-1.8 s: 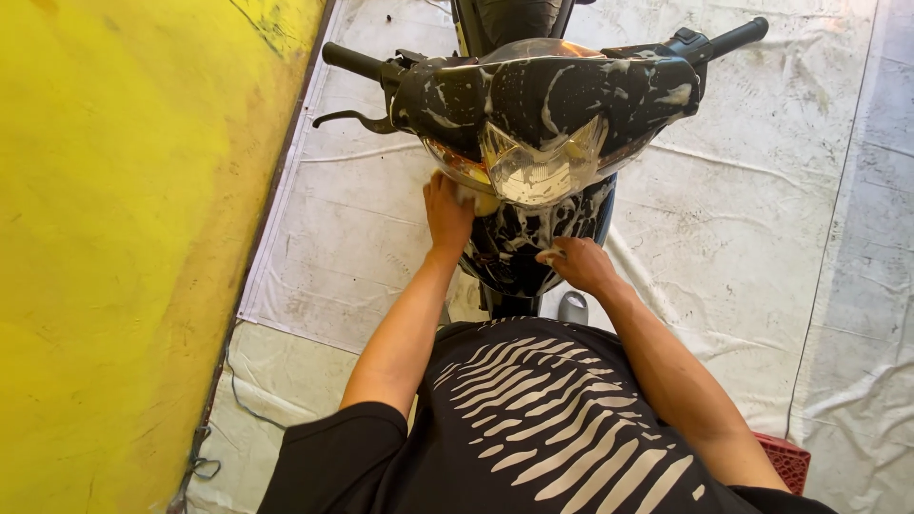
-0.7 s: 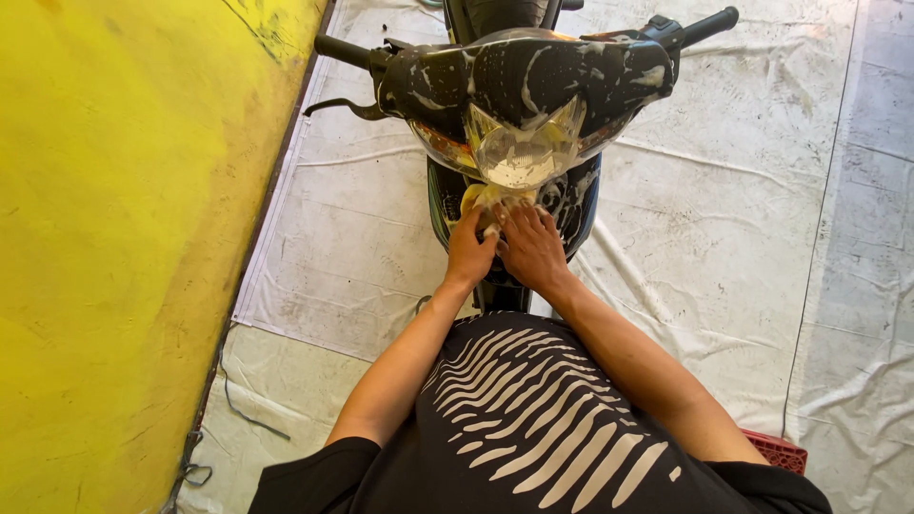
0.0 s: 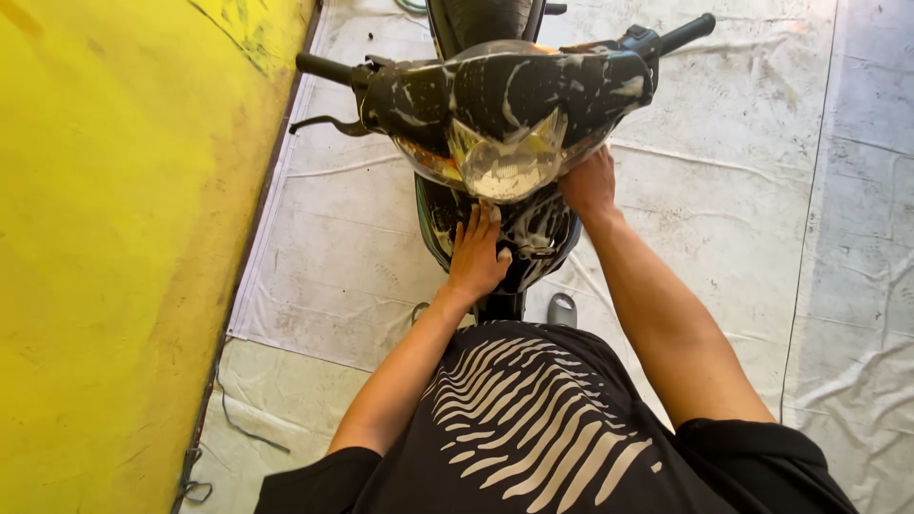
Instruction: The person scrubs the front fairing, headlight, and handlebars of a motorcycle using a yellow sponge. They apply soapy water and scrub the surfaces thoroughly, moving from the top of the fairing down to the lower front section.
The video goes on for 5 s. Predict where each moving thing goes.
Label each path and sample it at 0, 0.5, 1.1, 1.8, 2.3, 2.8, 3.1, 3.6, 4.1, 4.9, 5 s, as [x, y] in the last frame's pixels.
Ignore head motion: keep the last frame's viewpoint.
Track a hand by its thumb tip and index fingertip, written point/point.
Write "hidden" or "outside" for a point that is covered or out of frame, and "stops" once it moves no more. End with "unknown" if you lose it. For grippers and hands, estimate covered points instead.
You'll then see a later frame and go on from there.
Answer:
yellow sponge: [530, 217] [560, 204] [532, 230] [574, 228] [536, 287] [514, 270] [522, 290] [484, 310] [513, 296] [588, 199] [577, 207]
left hand: [506, 251]/[497, 209] [513, 269]/[510, 229] [497, 254]/[509, 224] [498, 248]/[508, 219] [497, 248]/[509, 219] [503, 251]/[513, 221] [502, 255]/[510, 223] [510, 254]/[516, 221] [511, 256]/[519, 224] [501, 256]/[512, 220] [501, 254]/[511, 218]
right hand: [551, 181]/[569, 160] [558, 197]/[574, 179] [519, 249]/[543, 223] [568, 234]/[592, 222] [534, 292]/[550, 280] [490, 287]/[496, 282] [519, 291]/[536, 279] [484, 285]/[490, 295] [512, 293]/[523, 298] [591, 196]/[606, 197] [578, 200]/[597, 194]

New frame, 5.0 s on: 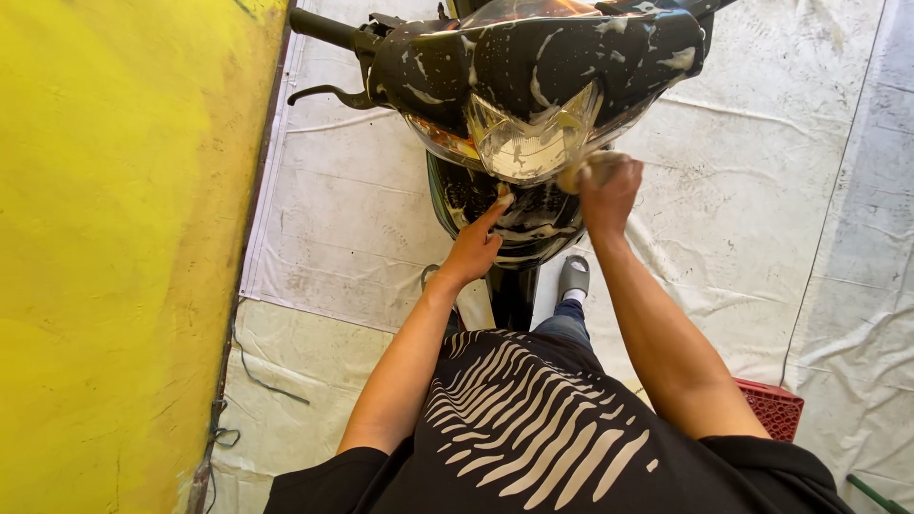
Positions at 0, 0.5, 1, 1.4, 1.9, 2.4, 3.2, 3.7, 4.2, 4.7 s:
yellow sponge: [583, 173] [533, 211] [540, 198] [564, 190] [590, 183] [593, 189] [598, 198] [587, 197] [641, 82] [416, 70]
left hand: [497, 233]/[508, 193] [483, 230]/[491, 195] [497, 237]/[505, 198] [512, 251]/[517, 204] [512, 226]/[504, 182] [517, 241]/[499, 201] [513, 234]/[498, 200] [452, 183]/[451, 164] [409, 163]/[395, 136] [450, 188]/[468, 170]
right hand: [584, 165]/[606, 158] [522, 218]/[541, 195] [525, 222]/[526, 214] [562, 166]/[566, 158] [580, 206]/[581, 191] [583, 154]/[585, 141] [614, 195]/[611, 188] [578, 190]/[598, 176] [627, 70]/[627, 51] [386, 86]/[369, 39]

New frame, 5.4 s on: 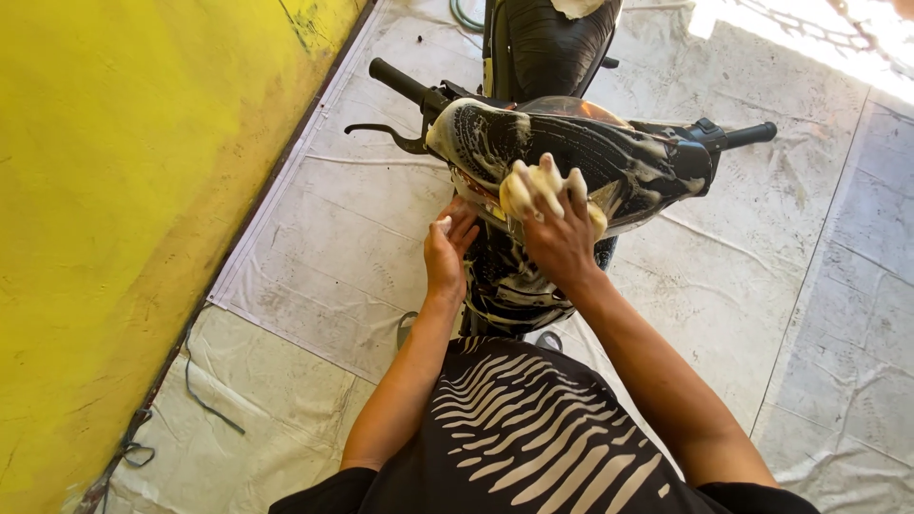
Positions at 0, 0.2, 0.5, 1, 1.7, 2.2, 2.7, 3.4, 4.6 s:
yellow sponge: [548, 198] [530, 187] [515, 205] [501, 222] [512, 232] [549, 224] [529, 226] [598, 213] [591, 239]
left hand: [448, 220]/[458, 201] [477, 229]/[495, 222] [459, 227]/[486, 220] [427, 198]/[441, 177] [415, 195]/[421, 172] [547, 147]/[544, 119] [535, 184]/[572, 106] [536, 180]/[548, 132] [556, 215]/[578, 111]
right hand: [525, 206]/[515, 194] [504, 183]/[493, 171] [481, 217]/[474, 214] [493, 237]/[489, 233] [493, 246]/[505, 238] [528, 223]/[541, 219] [497, 262]/[511, 236] [577, 213]/[582, 195] [576, 247]/[585, 227]

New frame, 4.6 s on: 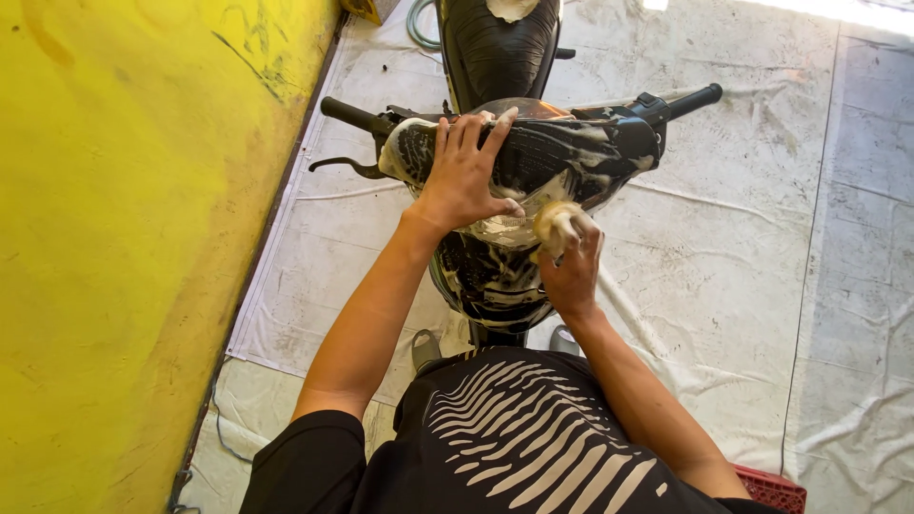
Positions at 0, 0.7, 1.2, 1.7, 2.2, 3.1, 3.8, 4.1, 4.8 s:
yellow sponge: [560, 228] [569, 226] [595, 164] [628, 147] [604, 148] [579, 164] [625, 167] [583, 142] [638, 140]
right hand: [548, 239]/[550, 218] [563, 236]/[559, 223] [589, 192]/[580, 179] [613, 176]/[621, 160] [585, 175]/[591, 163] [573, 197]/[566, 183] [614, 198]/[616, 188] [572, 161]/[570, 154] [620, 166]/[629, 158]

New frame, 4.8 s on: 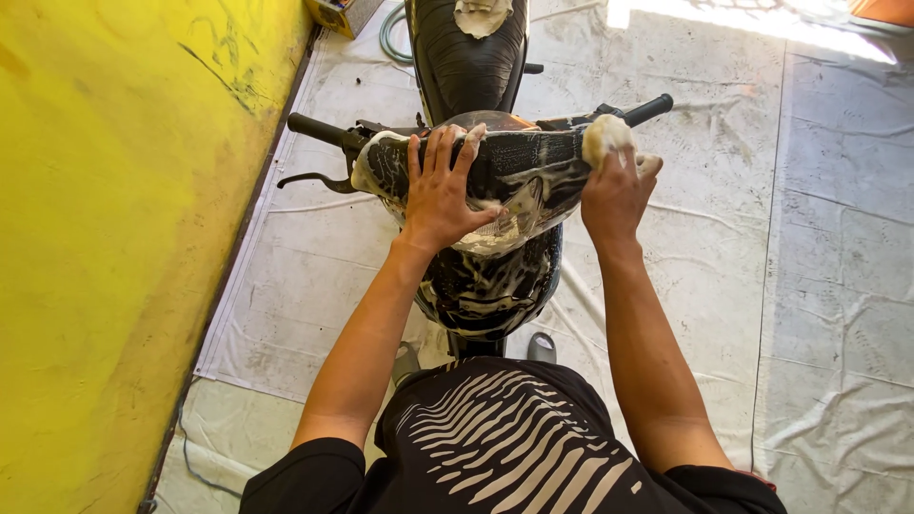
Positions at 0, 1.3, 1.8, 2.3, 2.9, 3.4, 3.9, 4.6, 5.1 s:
yellow sponge: [610, 143] [433, 154] [400, 191] [525, 265] [495, 290] [395, 239] [454, 260] [455, 273] [455, 282]
left hand: [500, 213]/[482, 126] [435, 285]/[438, 271] [407, 284]/[412, 275] [409, 283]/[414, 276] [487, 283]/[487, 267] [383, 238]/[369, 232] [420, 237]/[425, 236] [401, 241]/[398, 229] [450, 253]/[438, 247]
right hand: [594, 168]/[602, 160] [417, 168]/[415, 161] [390, 217]/[379, 211] [511, 274]/[506, 274] [516, 290]/[511, 267] [523, 284]/[519, 265] [524, 289]/[520, 269] [531, 287]/[529, 270] [478, 309]/[481, 273]

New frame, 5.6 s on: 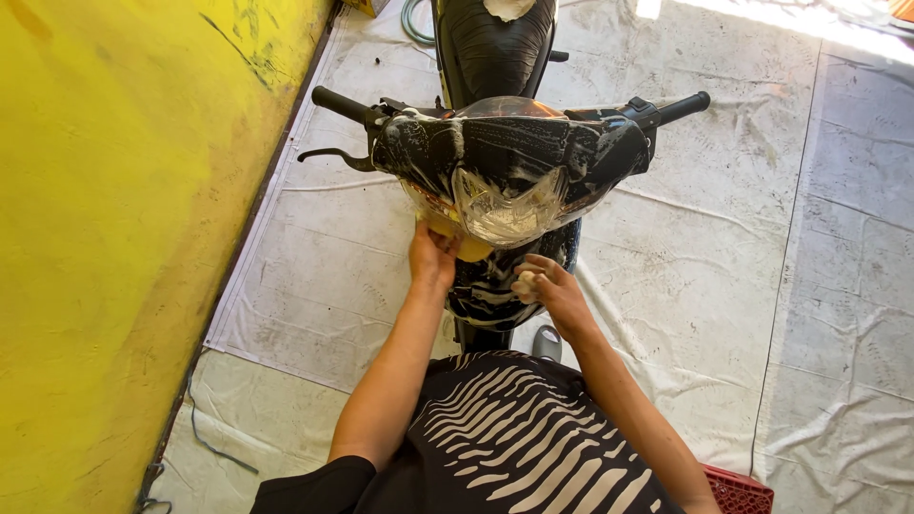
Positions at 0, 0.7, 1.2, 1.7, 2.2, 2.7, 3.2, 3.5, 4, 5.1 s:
yellow sponge: [460, 237] [489, 254] [550, 273] [588, 190] [535, 225] [540, 228] [542, 210] [527, 243] [541, 221] [519, 222]
left hand: [424, 216]/[432, 216] [453, 235]/[461, 237] [535, 259]/[541, 252] [493, 237]/[482, 201] [512, 251]/[489, 194] [525, 264]/[489, 216] [512, 252]/[490, 215] [510, 254]/[492, 216] [510, 256]/[492, 213] [423, 207]/[445, 199]
right hand: [533, 276]/[527, 257] [564, 271]/[559, 258] [573, 275]/[564, 257] [576, 202]/[586, 205] [526, 237]/[537, 236] [537, 248]/[539, 239] [540, 234]/[538, 229] [524, 270]/[525, 257] [537, 239]/[535, 239] [526, 245]/[521, 235]

